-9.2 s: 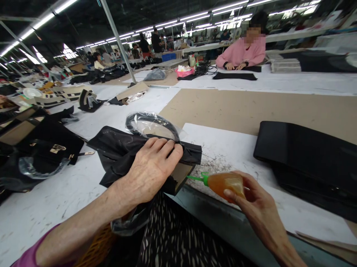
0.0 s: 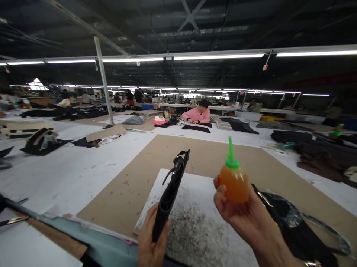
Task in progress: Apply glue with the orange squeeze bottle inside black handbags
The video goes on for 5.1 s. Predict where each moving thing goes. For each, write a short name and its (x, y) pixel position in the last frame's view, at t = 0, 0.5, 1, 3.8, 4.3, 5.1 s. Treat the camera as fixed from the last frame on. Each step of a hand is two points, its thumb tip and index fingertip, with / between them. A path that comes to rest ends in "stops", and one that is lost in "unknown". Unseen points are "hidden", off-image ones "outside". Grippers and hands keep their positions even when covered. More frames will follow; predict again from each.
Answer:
orange squeeze bottle with green nozzle: (234, 182) (198, 159) (204, 162) (154, 171) (175, 166) (167, 169)
black handbag with plastic-wrapped handles: (170, 194) (172, 202) (174, 205) (157, 243) (166, 232) (161, 223)
left hand: (166, 221)/(162, 208) (162, 234)/(161, 207) (180, 171)/(187, 168) (157, 217)/(163, 200) (138, 203)/(141, 201) (141, 181)/(141, 185)
right hand: (237, 177)/(223, 174) (205, 155)/(192, 155) (210, 158)/(199, 156) (161, 159)/(148, 165) (181, 157)/(168, 160) (173, 157)/(163, 158)

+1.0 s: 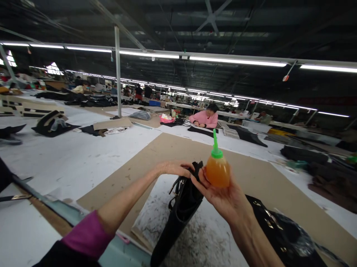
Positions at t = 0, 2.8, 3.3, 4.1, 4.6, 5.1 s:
orange squeeze bottle with green nozzle: (218, 171) (165, 172) (187, 170) (179, 172) (139, 173) (174, 169)
black handbag with plastic-wrapped handles: (180, 211) (163, 255) (171, 242) (167, 231) (157, 247) (151, 210)
left hand: (190, 176)/(196, 174) (164, 224)/(170, 205) (142, 203)/(145, 200) (149, 180)/(147, 184) (151, 209)/(156, 184) (130, 190)/(139, 180)
right hand: (224, 167)/(213, 163) (174, 161)/(160, 165) (195, 161)/(180, 162) (187, 160)/(175, 159) (150, 157)/(133, 165) (181, 156)/(168, 160)

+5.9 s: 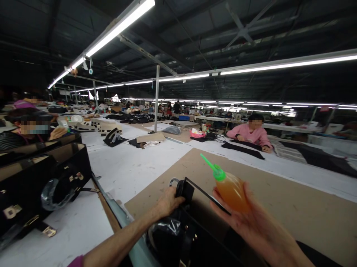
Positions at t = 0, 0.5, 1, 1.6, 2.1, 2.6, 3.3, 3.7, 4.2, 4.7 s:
orange squeeze bottle with green nozzle: (231, 193) (284, 223) outside outside (315, 249) (318, 256) (317, 266) (311, 240) (289, 229) (286, 243)
black handbag with plastic-wrapped handles: (198, 234) (205, 245) (215, 253) (190, 251) (187, 253) (188, 259) (186, 258) (192, 218) (194, 219) (196, 220)
left hand: (184, 201)/(181, 203) (192, 199)/(191, 200) (223, 184)/(219, 185) (213, 200)/(213, 201) (216, 207)/(215, 205) (217, 210)/(218, 209) (218, 207)/(218, 206) (216, 183)/(217, 185) (213, 189)/(214, 191) (216, 195)/(217, 196)
right hand: (240, 181)/(228, 180) (296, 207)/(275, 202) outside/(322, 241) outside/(338, 253) (326, 264)/(320, 232) outside/(323, 239) outside/(321, 246) (320, 251)/(316, 227) (297, 239)/(298, 217) (290, 252)/(288, 230)

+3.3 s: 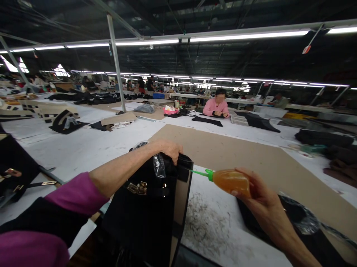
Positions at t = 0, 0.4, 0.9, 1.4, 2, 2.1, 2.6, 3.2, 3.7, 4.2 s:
orange squeeze bottle with green nozzle: (231, 182) (231, 169) (221, 167) (219, 176) (210, 190) (208, 192) (206, 201) (204, 214) (203, 221) (204, 225)
black handbag with plastic-wrapped handles: (148, 208) (154, 179) (158, 179) (159, 180) (159, 181) (158, 183) (151, 188) (138, 206) (133, 224) (132, 224)
left hand: (175, 165)/(177, 165) (175, 147)/(176, 148) (174, 153)/(175, 154) (176, 157)/(177, 158) (176, 161)/(176, 162) (175, 162)/(176, 163) (168, 179)/(171, 177) (152, 205)/(160, 200) (142, 223)/(156, 210) (142, 225)/(156, 208)
right hand: (234, 187)/(236, 171) (233, 173)/(236, 161) (224, 171)/(228, 158) (220, 180)/(222, 168) (210, 193)/(212, 182) (208, 195)/(210, 184) (205, 204)/(207, 193) (204, 217)/(206, 205) (205, 221)/(205, 213) (207, 222)/(204, 216)

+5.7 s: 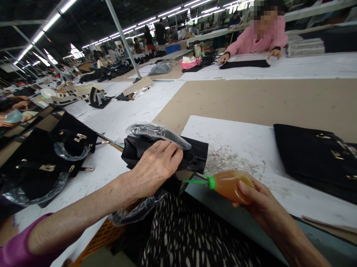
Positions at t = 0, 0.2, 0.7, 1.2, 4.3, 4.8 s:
orange squeeze bottle with green nozzle: (232, 186) (230, 186) (235, 193) (240, 177) hidden hidden
black handbag with plastic-wrapped handles: (162, 165) (162, 165) (161, 163) (162, 156) (178, 156) (178, 151)
left hand: (168, 163)/(180, 153) (167, 162)/(181, 153) (167, 160)/(180, 148) (167, 153)/(179, 141) (173, 121)/(154, 109) (179, 124)/(178, 117)
right hand: (237, 182)/(227, 176) (236, 182)/(226, 177) (241, 190)/(235, 182) (244, 179)/(245, 169) unknown

